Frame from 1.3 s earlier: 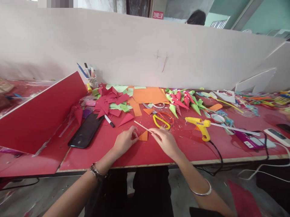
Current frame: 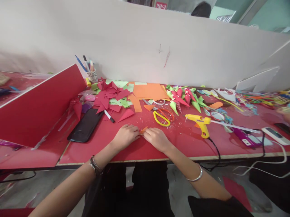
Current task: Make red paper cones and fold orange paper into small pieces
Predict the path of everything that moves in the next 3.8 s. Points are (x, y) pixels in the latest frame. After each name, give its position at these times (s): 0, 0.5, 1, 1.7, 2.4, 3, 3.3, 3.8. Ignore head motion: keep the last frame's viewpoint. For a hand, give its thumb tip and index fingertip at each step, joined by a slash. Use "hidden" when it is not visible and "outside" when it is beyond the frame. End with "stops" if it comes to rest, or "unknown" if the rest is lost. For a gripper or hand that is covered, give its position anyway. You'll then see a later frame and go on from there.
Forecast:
thin wooden stick: hidden hidden hidden hidden hidden (150, 129) (143, 133) (138, 136)
small orange paper triangle: (144, 130) (145, 131) (144, 130) (145, 130) (145, 131) (142, 130) (138, 136) (138, 129)
left hand: (140, 136)/(139, 135) (140, 136)/(139, 138) (141, 133)/(141, 135) (142, 131)/(140, 133) (143, 132)/(141, 133) (144, 132)/(140, 133) (141, 133)/(136, 142) (139, 135)/(136, 137)
right hand: (145, 134)/(146, 137) (146, 134)/(144, 135) (147, 132)/(145, 135) (147, 134)/(146, 137) (146, 134)/(144, 132) (145, 131)/(144, 132) (144, 136)/(140, 132) (144, 134)/(139, 133)

